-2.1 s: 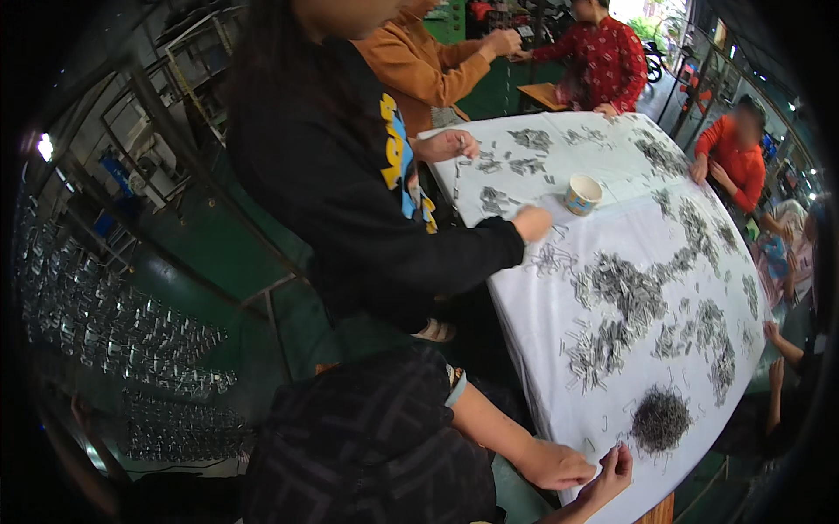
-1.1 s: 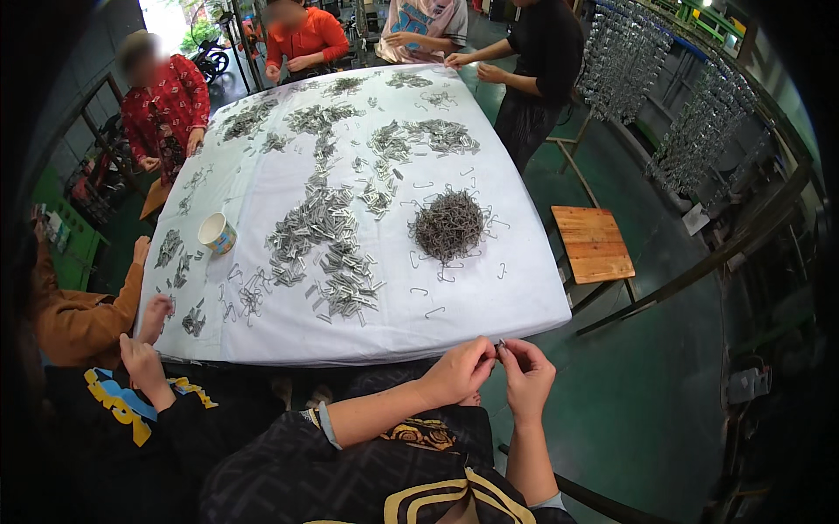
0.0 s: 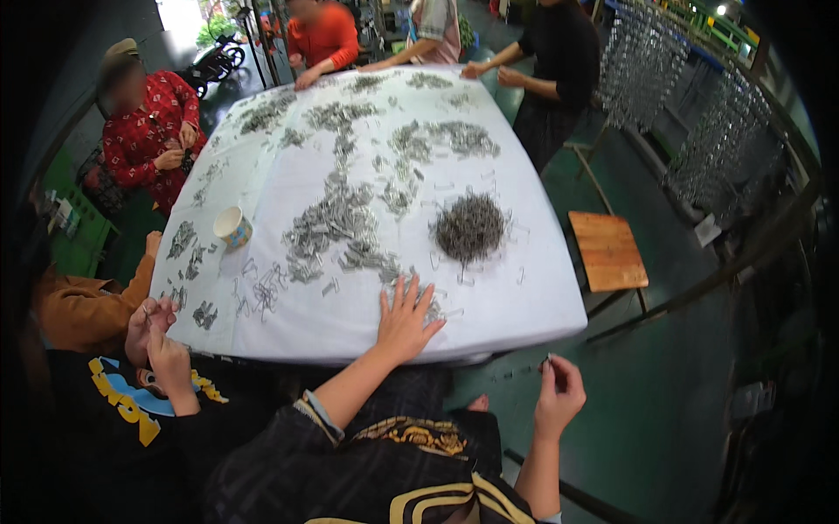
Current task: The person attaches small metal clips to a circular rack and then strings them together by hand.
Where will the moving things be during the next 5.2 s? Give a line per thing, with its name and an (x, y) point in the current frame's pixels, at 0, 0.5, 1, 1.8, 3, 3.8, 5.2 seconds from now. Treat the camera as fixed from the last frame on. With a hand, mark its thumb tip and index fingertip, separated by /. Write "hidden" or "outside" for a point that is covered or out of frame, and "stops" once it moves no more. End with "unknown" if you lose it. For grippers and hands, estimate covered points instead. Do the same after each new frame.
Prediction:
chain of linked metal clips and hooks: (531, 367) (537, 378) (552, 367) (538, 365) (516, 358) (489, 362) (517, 351)
handful of flat metal clips: (412, 301) (434, 299) (429, 302) (419, 307) stops
left hand: (438, 322)/(429, 287) (456, 311)/(453, 308) (447, 268)/(446, 265) (532, 347)/(531, 348) (504, 373)/(510, 366) (484, 368)/(487, 361) (459, 294)/(460, 288)
right hand: (549, 366)/(551, 359) (548, 373)/(552, 365) (548, 375)/(558, 365) (546, 378)/(554, 371) (518, 350)/(520, 343) (459, 304)/(464, 300) (531, 352)/(531, 352)

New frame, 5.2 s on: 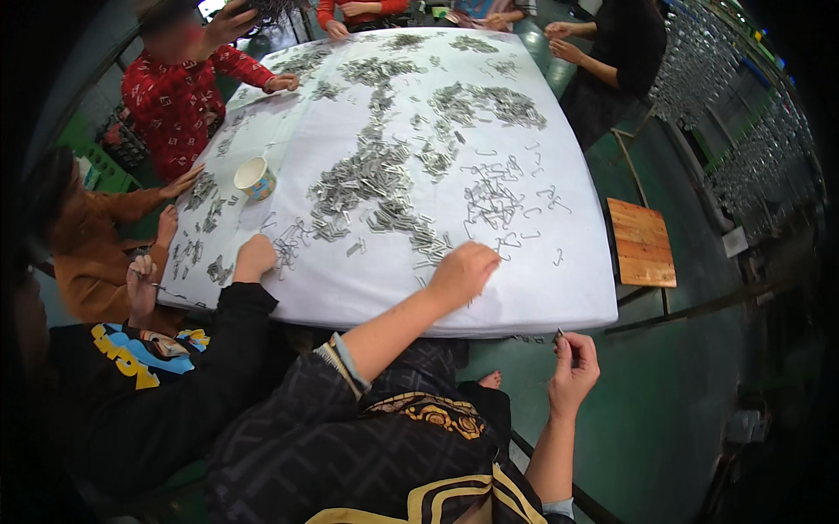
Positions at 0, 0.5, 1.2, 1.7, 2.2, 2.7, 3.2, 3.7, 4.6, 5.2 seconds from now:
chain of linked metal clips and hooks: (548, 338) (552, 356) (550, 354) (559, 361) (558, 359) (541, 361) (524, 357) (542, 325) (541, 344) (544, 351)
left hand: (494, 268)/(495, 262) (473, 242)/(470, 243) (546, 330)/(547, 325) (555, 354)/(556, 349) (552, 358)/(555, 351) (534, 367)/(537, 361) (521, 362)/(522, 356) (532, 343)/(530, 338) (528, 357)/(527, 349) (499, 245)/(495, 242)
right hand: (562, 341)/(562, 341) (580, 348)/(577, 348) (566, 352)/(564, 351) (562, 361)/(561, 360) (561, 361)/(558, 363) (518, 307)/(519, 299) (485, 294)/(489, 287) (548, 317)/(550, 314) (546, 349)/(547, 343) (559, 353)/(560, 352)

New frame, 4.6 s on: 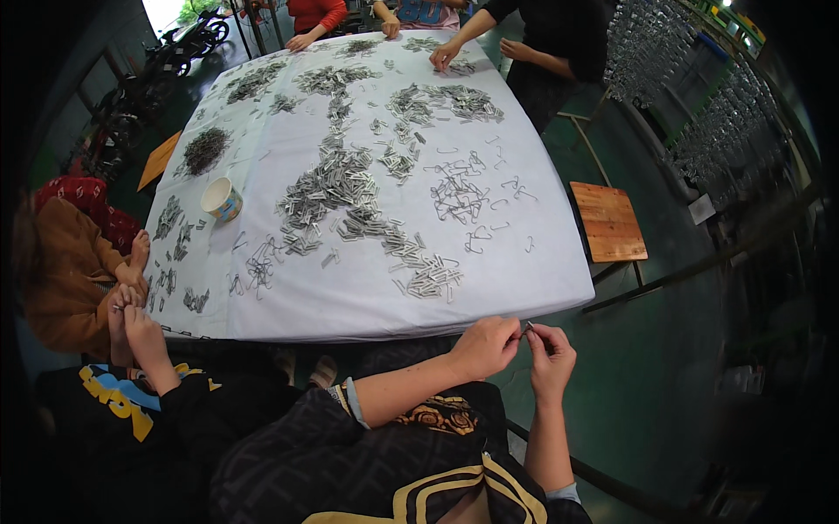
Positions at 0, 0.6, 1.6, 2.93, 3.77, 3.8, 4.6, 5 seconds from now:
chain of linked metal clips and hooks: (526, 330) (530, 336) (524, 337) (501, 318) (506, 321) (506, 319) (532, 325) (529, 344)
left hand: (514, 344)/(512, 336) (472, 240)/(468, 237) (525, 325)/(526, 322) (493, 322)/(490, 318) (497, 334)/(493, 333) (496, 332)/(492, 331) (464, 281)/(464, 279) (439, 258)/(438, 256)
right hand: (532, 334)/(532, 328) (544, 337)/(545, 335) (529, 340)/(531, 335) (507, 305)/(507, 300) (517, 332)/(518, 328) (515, 330)/(516, 326) (532, 333)/(535, 329) (548, 341)/(550, 338)

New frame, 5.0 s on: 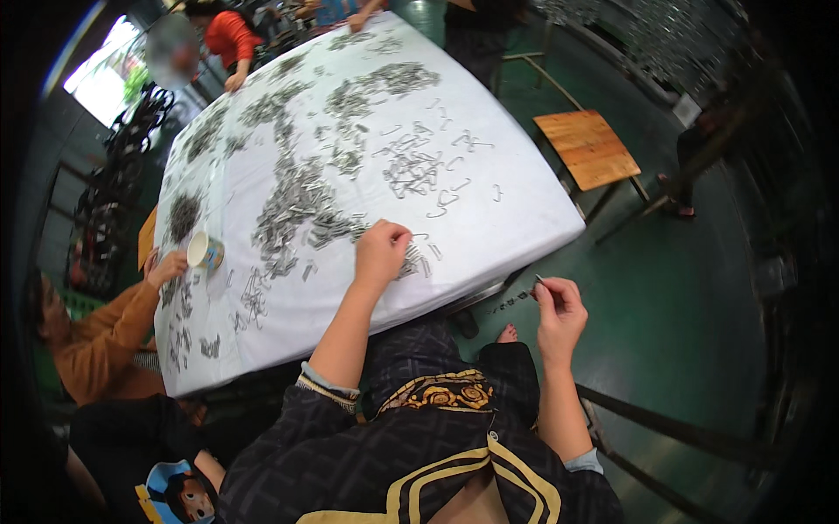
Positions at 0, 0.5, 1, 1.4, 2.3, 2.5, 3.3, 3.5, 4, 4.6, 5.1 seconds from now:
chain of linked metal clips and hooks: (519, 297) (515, 287) (524, 283) (499, 307) (454, 293) (450, 287) (427, 327) (420, 334) (401, 366) (377, 346) (397, 368)
square wooden stool: hidden hidden (421, 449) (422, 444) (477, 437) (510, 429) (532, 428) (537, 436) (519, 454) hidden hidden
left hand: (407, 238)/(405, 236) (441, 321)/(436, 315) (455, 433)/(451, 441) (484, 425)/(490, 429) (519, 432)/(522, 426) (552, 426)/(557, 418) (575, 393)/(575, 395) (581, 397)/(578, 403) (519, 449)/(503, 454) (512, 452)/(503, 451) (515, 465)/(514, 463)
right hand: (539, 288)/(540, 285) (525, 281)/(523, 277) (528, 264)/(525, 263) (492, 263)/(485, 261) (426, 254)/(422, 255) (424, 251)/(421, 254) (375, 306)/(369, 306) (369, 321)/(365, 320) (359, 337)/(355, 334) (369, 312)/(368, 313) (387, 333)/(385, 331)

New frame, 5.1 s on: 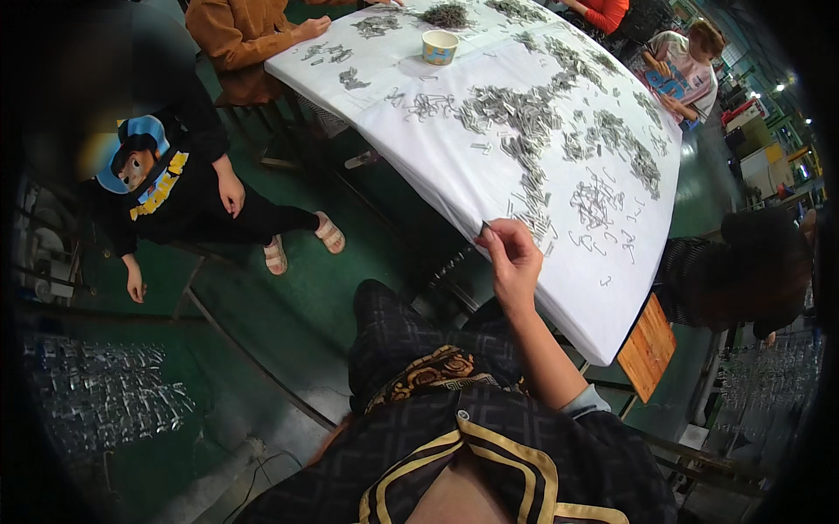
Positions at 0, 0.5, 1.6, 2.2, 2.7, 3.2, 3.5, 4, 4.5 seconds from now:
chain of linked metal clips and hooks: (459, 258) (495, 287) (532, 280) (523, 278) (524, 280) (541, 282) (538, 286) (529, 292) (517, 299)
small bunch of wire hooks: (593, 207) (593, 207) (593, 207) (593, 207) (593, 207) (593, 207) (593, 207) (593, 207) (585, 247)
left hand: (349, 416)/(348, 414) (454, 225)/(453, 217) (539, 268)/(537, 264) (523, 273)/(522, 270) (521, 278)/(520, 276) (537, 286)/(534, 281) (533, 292)/(529, 285) (563, 223)/(569, 211) (577, 254)/(576, 253)
right hand: (491, 236)/(492, 234) (499, 272)/(500, 268) (530, 290)/(532, 289) (534, 284)/(535, 280) (541, 258)/(546, 256) (545, 281)/(542, 279) (541, 289)/(541, 286) (530, 299)/(535, 295) (518, 306)/(523, 301)

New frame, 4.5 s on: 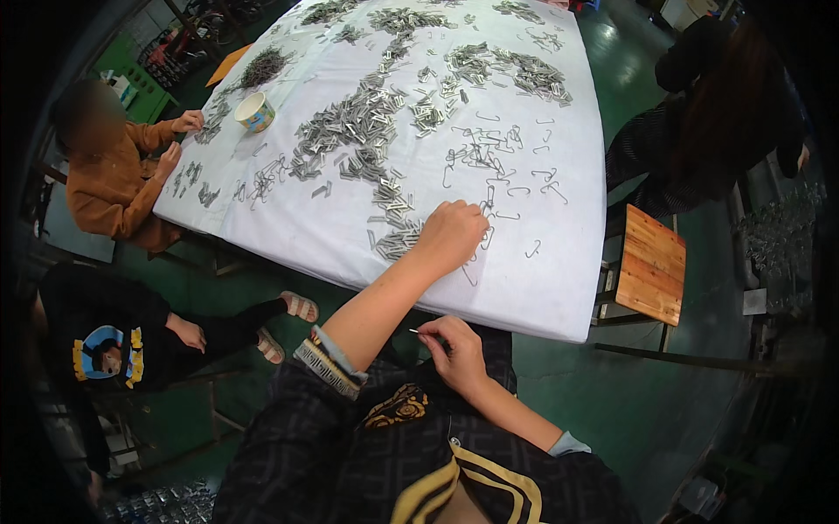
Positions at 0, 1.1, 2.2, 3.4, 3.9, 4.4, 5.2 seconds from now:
chain of linked metal clips and hooks: (418, 333) (422, 316) (418, 321) (413, 308) (417, 313) (424, 330) (422, 325)
small bunch of wire hooks: (482, 223) (467, 237) stops
left hand: (479, 235)/(479, 233) (413, 308)/(410, 309) (408, 310)/(406, 308) (408, 318)/(404, 314) (415, 327)/(411, 322) (429, 297)/(431, 288) (419, 309)/(418, 305)
right hand: (424, 338)/(425, 331) (437, 323)/(438, 318) (427, 326)/(429, 321) (413, 296)/(418, 289) (420, 312)/(422, 305) (437, 326)/(440, 319) (441, 328)/(446, 310)

